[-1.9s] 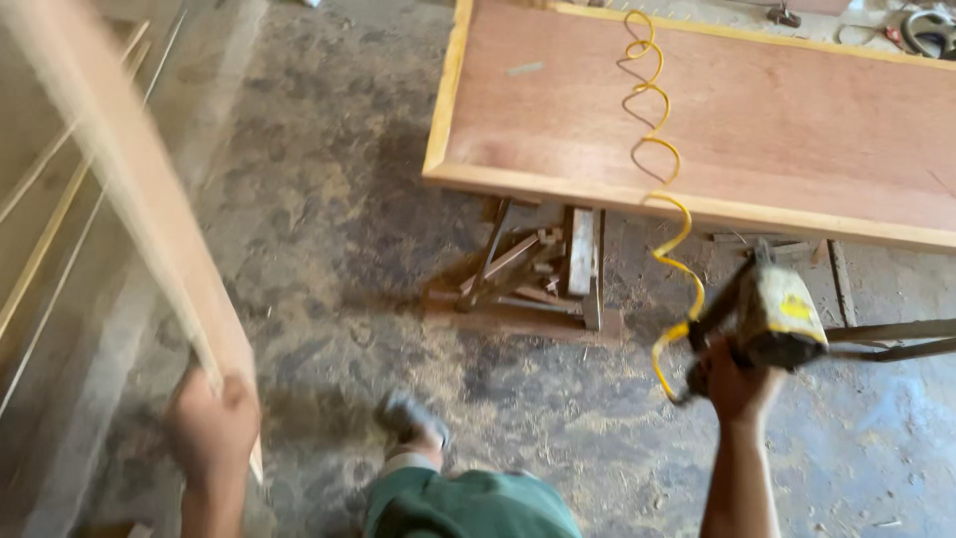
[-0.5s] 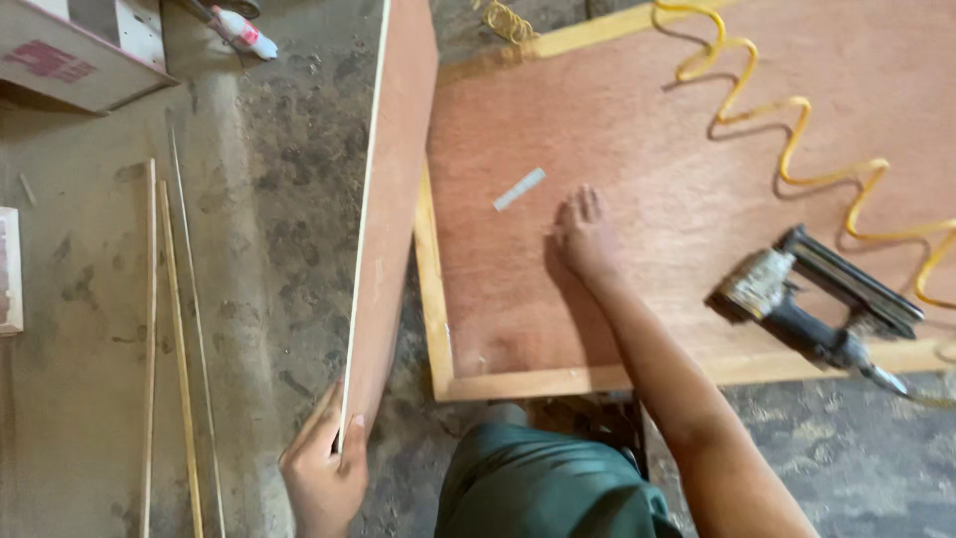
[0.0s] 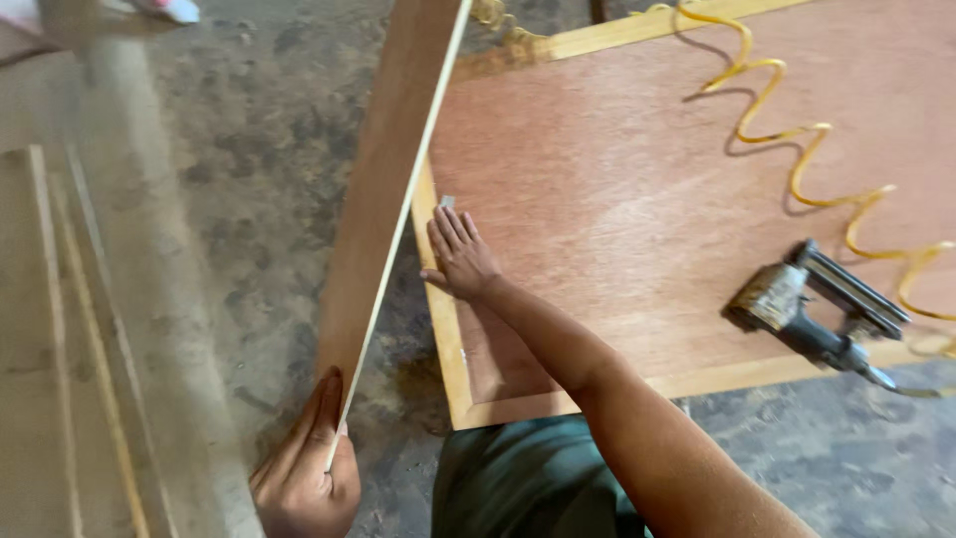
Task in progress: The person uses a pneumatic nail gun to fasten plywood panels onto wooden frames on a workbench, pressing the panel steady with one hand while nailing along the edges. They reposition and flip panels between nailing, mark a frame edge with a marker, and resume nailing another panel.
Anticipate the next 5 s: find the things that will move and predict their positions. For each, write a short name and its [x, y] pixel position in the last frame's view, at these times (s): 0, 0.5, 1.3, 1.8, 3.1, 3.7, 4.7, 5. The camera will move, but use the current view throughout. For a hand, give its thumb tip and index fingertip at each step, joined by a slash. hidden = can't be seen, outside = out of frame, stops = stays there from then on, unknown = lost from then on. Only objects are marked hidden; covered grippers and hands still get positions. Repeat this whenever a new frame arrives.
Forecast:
small plywood sheet: [388, 187] [531, 211] [484, 233] [464, 238] [451, 264] [452, 240] stops
left hand: [335, 413]/[333, 376] [607, 357]/[583, 290] [406, 313]/[377, 318] [406, 331]/[385, 336] [404, 332]/[383, 325] [400, 329]/[374, 321] [395, 324]/[371, 316] [398, 323]/[374, 313]
right hand: [420, 272]/[437, 216] [649, 321]/[632, 307] [605, 322]/[632, 307] [569, 320]/[606, 285] [665, 360]/[666, 349] [593, 387]/[617, 367] stops

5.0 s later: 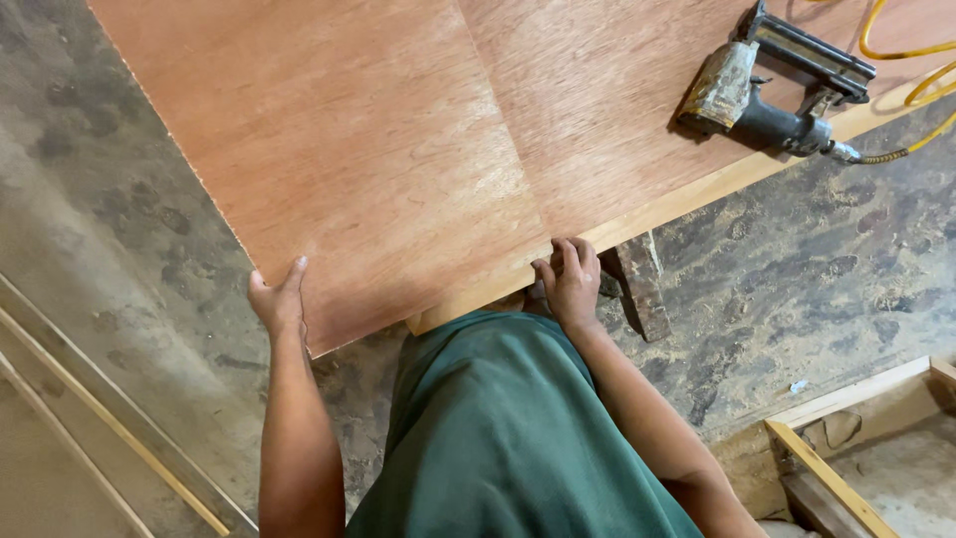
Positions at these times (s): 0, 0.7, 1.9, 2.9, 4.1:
small plywood sheet: [329, 131] [327, 129] [344, 158] [328, 132] [341, 150]
right hand: [530, 254]/[551, 228] [531, 252]/[551, 227] [541, 253]/[551, 241] [540, 246]/[548, 232] [562, 251]/[569, 236]

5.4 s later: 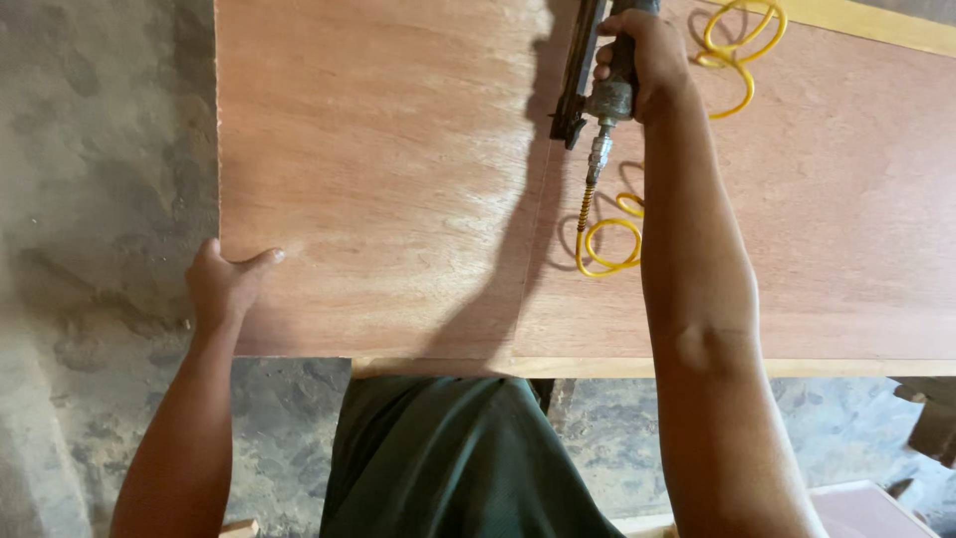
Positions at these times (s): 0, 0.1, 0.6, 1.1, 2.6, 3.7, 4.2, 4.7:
small plywood sheet: [381, 167] [380, 169] [369, 187] [359, 187] [533, 176] [521, 182] [509, 209] [506, 210]
pneumatic nail gun with yellow hose: [602, 57] [599, 66] [596, 251] [567, 374] outside [760, 410] [741, 416] [734, 416]
left hand: [285, 250]/[233, 245] [284, 250]/[238, 245] [275, 250]/[231, 241] [266, 236]/[234, 221] [454, 274]/[422, 265] [445, 243]/[410, 227] [441, 236]/[410, 218] [438, 234]/[405, 213]
right hand: [610, 12]/[599, 20] [609, 32]/[603, 40] [569, 246]/[563, 240] [533, 365]/[530, 357] [931, 444]/[942, 443] [691, 409]/[693, 411] [685, 421]/[686, 422] [680, 422]/[683, 419]

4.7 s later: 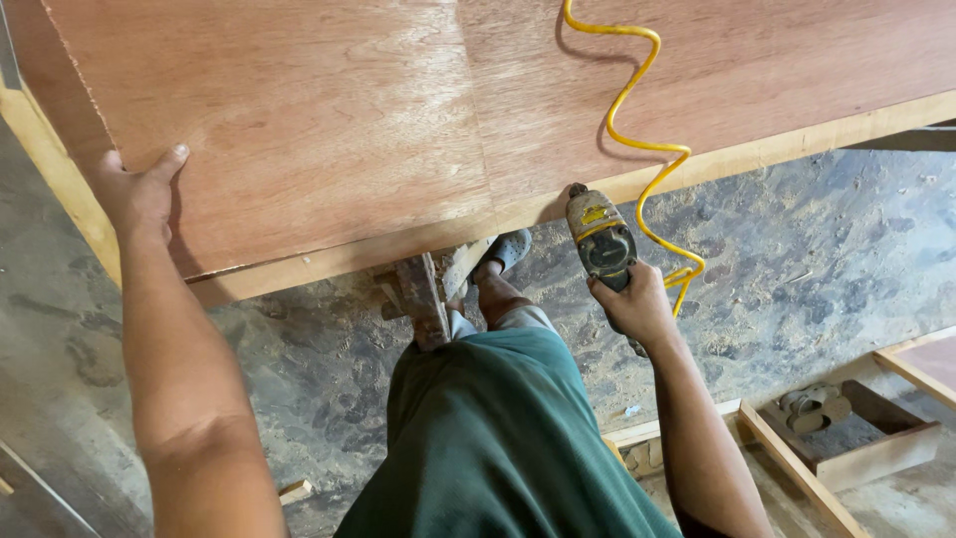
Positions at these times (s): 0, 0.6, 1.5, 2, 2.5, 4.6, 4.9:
small plywood sheet: [287, 90] [287, 84] [289, 76] [291, 66] [299, 85] outside outside
pneumatic nail gun with yellow hose: [602, 247] [600, 209] [599, 188] hidden hidden hidden [827, 63]
left hand: [187, 142]/[142, 131] [196, 150]/[157, 145] [198, 152]/[158, 146] [210, 155]/[172, 153] [210, 158]/[173, 156] [469, 90]/[420, 97] [442, 118]/[404, 125]
right hand: [594, 282]/[604, 279] [584, 250]/[596, 260] [586, 216]/[591, 219] unknown

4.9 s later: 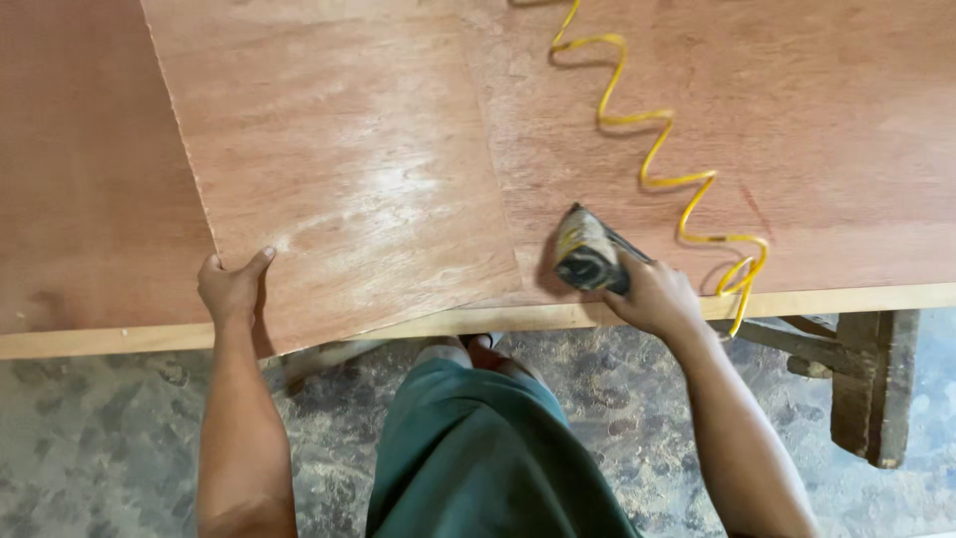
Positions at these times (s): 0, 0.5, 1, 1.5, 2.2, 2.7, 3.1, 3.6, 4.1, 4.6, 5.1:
small plywood sheet: [341, 164] [324, 187] [334, 176] [329, 211] [329, 213] [337, 182] [344, 187] [345, 209] [344, 228] [341, 177] [530, 139]
pneumatic nail gun with yellow hose: [593, 257] [571, 297] [565, 312] [586, 330] [581, 314] [515, 88] [521, 130] [528, 178] [531, 334] [606, 317] outside
left hand: [272, 247]/[243, 247] [250, 249]/[222, 247] [254, 241]/[228, 237] [242, 233]/[215, 229] [243, 241]/[217, 236] [257, 244]/[226, 245] [259, 242]/[226, 245] [259, 243]/[228, 241] [256, 227]/[226, 216] [268, 229]/[240, 218] [451, 183]/[420, 175]
right hand: [609, 296]/[622, 249] [574, 331]/[584, 310] [565, 350]/[576, 335] [580, 364]/[595, 360] [575, 348]/[589, 351] [494, 51]/[498, 56] unknown

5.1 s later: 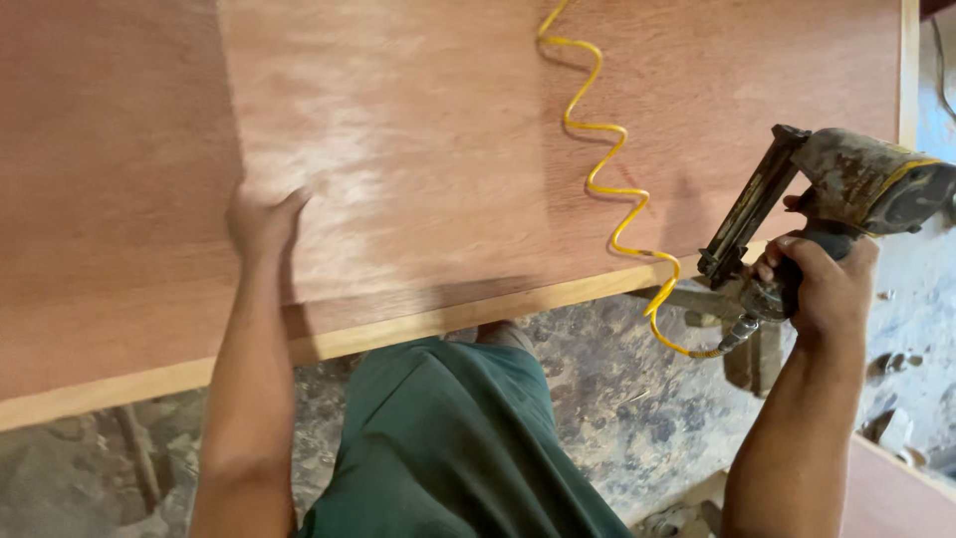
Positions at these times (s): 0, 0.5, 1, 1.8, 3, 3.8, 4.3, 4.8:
small plywood sheet: [391, 131] [411, 146] [371, 157] [363, 167] [364, 197] [370, 181] [375, 188] [382, 205]
pneumatic nail gun with yellow hose: [822, 209] [651, 166] [643, 133] [641, 243] [647, 272] [605, 149] [557, 84] hidden
left hand: [310, 189]/[276, 183] [341, 250]/[305, 252] [307, 254]/[277, 258] [295, 244]/[264, 238] [290, 236]/[261, 234] [296, 247]/[263, 253] [303, 249]/[269, 254] [306, 243]/[272, 247]
right hand: [782, 241]/[783, 207] [647, 197]/[656, 193] [637, 161]/[639, 160] [636, 264]/[637, 265] [637, 292]/[638, 285] [597, 179]/[600, 179] [547, 44]/[550, 54] unknown

